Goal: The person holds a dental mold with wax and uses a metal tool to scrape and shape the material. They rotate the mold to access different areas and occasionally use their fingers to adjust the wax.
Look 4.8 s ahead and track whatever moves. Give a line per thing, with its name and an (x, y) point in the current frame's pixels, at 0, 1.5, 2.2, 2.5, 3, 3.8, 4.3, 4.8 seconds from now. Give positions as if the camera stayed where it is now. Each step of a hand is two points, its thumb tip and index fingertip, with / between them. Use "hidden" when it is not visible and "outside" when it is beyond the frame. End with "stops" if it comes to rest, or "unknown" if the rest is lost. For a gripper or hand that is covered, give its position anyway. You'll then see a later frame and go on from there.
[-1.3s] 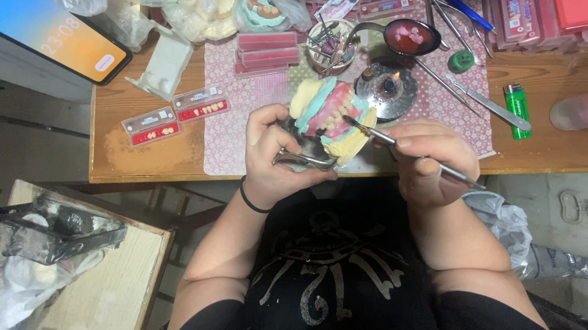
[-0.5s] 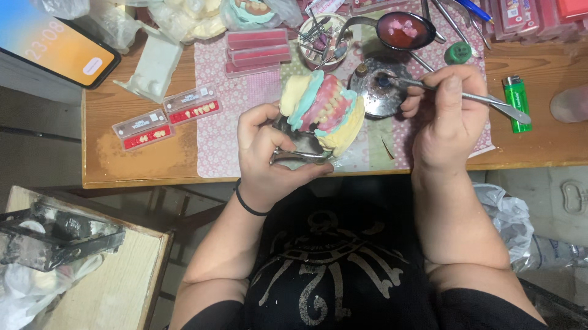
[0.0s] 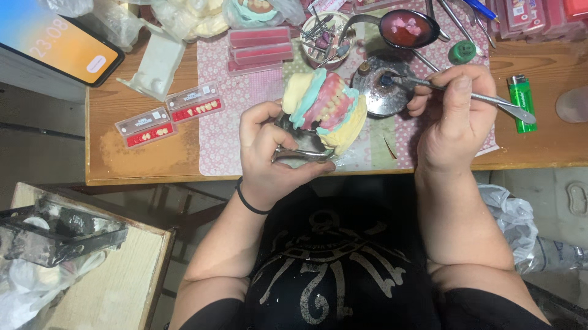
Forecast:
dental mold with pink wax on a metal hinge: (323, 111) (325, 114) (326, 116) (327, 116) (332, 124) (342, 141) (340, 137) (341, 135)
thin metal wax carving tool: (447, 90) (406, 138) (412, 118) (410, 122) (422, 105) (431, 105) (413, 131) (427, 134)
left hand: (332, 164)/(290, 146) (331, 166)/(290, 147) (331, 168)/(289, 149) (331, 170)/(290, 149) (330, 181)/(294, 154) (332, 191)/(299, 164) stops
right hand: (463, 76)/(443, 83) (418, 151)/(395, 136) (430, 111)/(403, 116) (422, 117)/(398, 122) (440, 86)/(423, 101) (452, 80)/(432, 99) (427, 117)/(410, 127) (434, 131)/(415, 133)

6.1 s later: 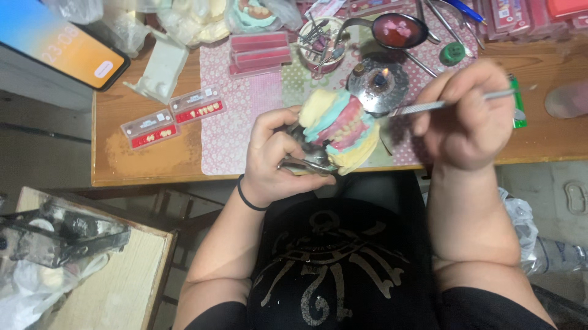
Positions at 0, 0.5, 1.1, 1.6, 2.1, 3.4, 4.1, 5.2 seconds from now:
dental mold with pink wax on a metal hinge: (337, 129) (330, 126) (307, 150) (285, 135) stops
thin metal wax carving tool: (441, 105) (490, 62) (349, 122) (339, 116) (338, 114) (335, 119) (336, 118) (335, 114)
left hand: (330, 181)/(298, 156) (328, 181)/(292, 153) (292, 197)/(260, 141) (296, 161)/(264, 97) (294, 152)/(269, 98) (298, 160)/(272, 98) stops
right hand: (467, 93)/(448, 99) (499, 49)/(484, 49) (323, 186)/(348, 128) (293, 168)/(331, 139) (293, 162)/(329, 136) (295, 165)/(330, 139) (296, 165)/(328, 140) (297, 160)/(329, 135)

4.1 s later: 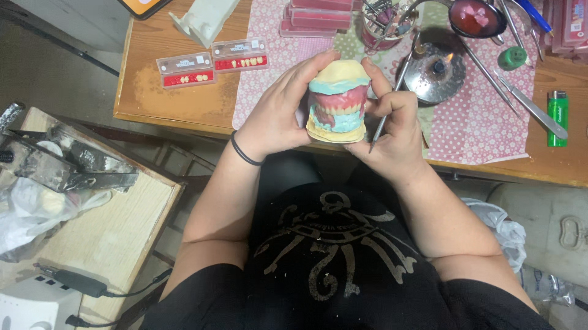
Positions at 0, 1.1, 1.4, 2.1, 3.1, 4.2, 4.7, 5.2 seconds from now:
dental mold with pink wax on a metal hinge: (338, 102) (338, 98) (339, 98) (339, 99) (339, 100) (338, 95) (332, 83) (328, 78)
thin metal wax carving tool: (394, 93) (394, 88) (394, 87) (394, 89) (393, 90) (395, 90) (386, 89) (382, 101)
left hand: (337, 132)/(332, 60) (337, 129)/(332, 56) (337, 132)/(331, 56) (341, 135)/(332, 52) (341, 136)/(332, 51) (295, 103)/(322, 46) (321, 71)/(323, 19) (321, 74)/(310, 22)

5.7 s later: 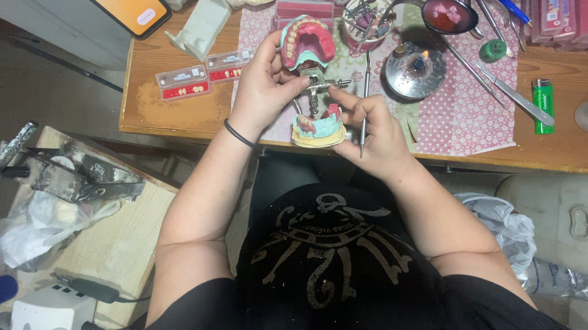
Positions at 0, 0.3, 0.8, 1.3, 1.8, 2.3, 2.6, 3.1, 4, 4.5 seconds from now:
dental mold with pink wax on a metal hinge: (313, 82) (313, 83) (311, 86) (311, 74) (308, 74) (306, 79) (301, 86) (291, 102) (296, 99) (315, 91)
thin metal wax carving tool: (365, 103) (365, 103) (371, 97) (376, 88) (372, 92) (369, 99) (369, 105) (362, 118) (358, 113) (364, 145)
left hand: (310, 81)/(295, 33) (311, 81)/(295, 34) (310, 72)/(302, 42) (307, 69)/(300, 37) (306, 61)/(296, 47) (307, 67)/(296, 45) (308, 78)/(289, 48) (297, 74)/(287, 60) (300, 74)/(281, 41) (326, 70)/(320, 32)
right hand: (328, 138)/(359, 120) (327, 139)/(358, 121) (326, 142)/(363, 114) (325, 107)/(371, 89) (315, 98)/(371, 82) (313, 104)/(368, 90) (304, 130)/(358, 108) (295, 142)/(347, 137) (298, 144)/(344, 137) (324, 164)/(352, 132)

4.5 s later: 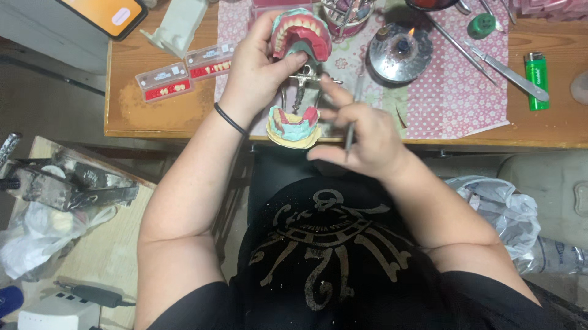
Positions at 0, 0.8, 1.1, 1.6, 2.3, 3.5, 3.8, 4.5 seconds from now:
dental mold with pink wax on a metal hinge: (298, 80) (310, 89) (310, 91) (310, 89) (306, 95) (302, 98) stops
thin metal wax carving tool: (351, 133) (461, 60) (464, 66) (465, 67) (412, 80) (411, 81) (407, 76) (398, 102)
left hand: (307, 57)/(297, 17) (337, 62)/(327, 42) (345, 71)/(343, 52) (344, 66)/(339, 44) (342, 72)/(339, 57) (347, 78)/(342, 56) (350, 83)/(343, 61) (347, 81)/(340, 60)
right hand: (310, 155)/(337, 120) (465, 51)/(452, 47) (471, 50)/(447, 51) (469, 52)/(448, 51) (427, 73)/(405, 75) (418, 72)/(394, 78) (412, 67)/(388, 75) (388, 87)/(369, 93)

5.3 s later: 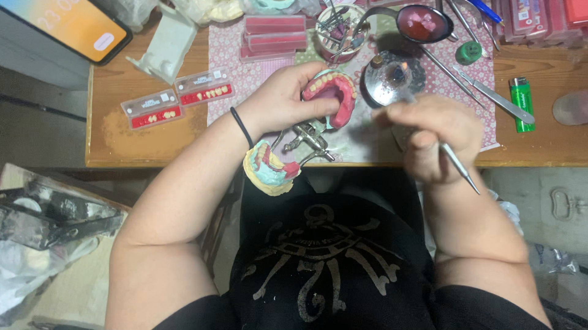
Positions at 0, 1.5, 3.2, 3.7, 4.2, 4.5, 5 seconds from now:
dental mold with pink wax on a metal hinge: (303, 131) (284, 148) (305, 130) (308, 132) (307, 117) stops
thin metal wax carving tool: (441, 142) (305, 87) (480, 19) (537, 56) (362, 108) (356, 107) (347, 116)
left hand: (345, 109)/(336, 92) (322, 100)/(330, 92) (336, 104)/(337, 86) (335, 101)/(335, 81) (316, 76)/(304, 55) (313, 78)/(301, 58) (303, 82)/(297, 51)
right hand: (418, 142)/(384, 118) (323, 95)/(330, 114) (438, 2)/(426, 13) (476, 36)/(529, 39) (343, 82)/(342, 68) (336, 85)/(336, 67) (333, 89)/(332, 71)

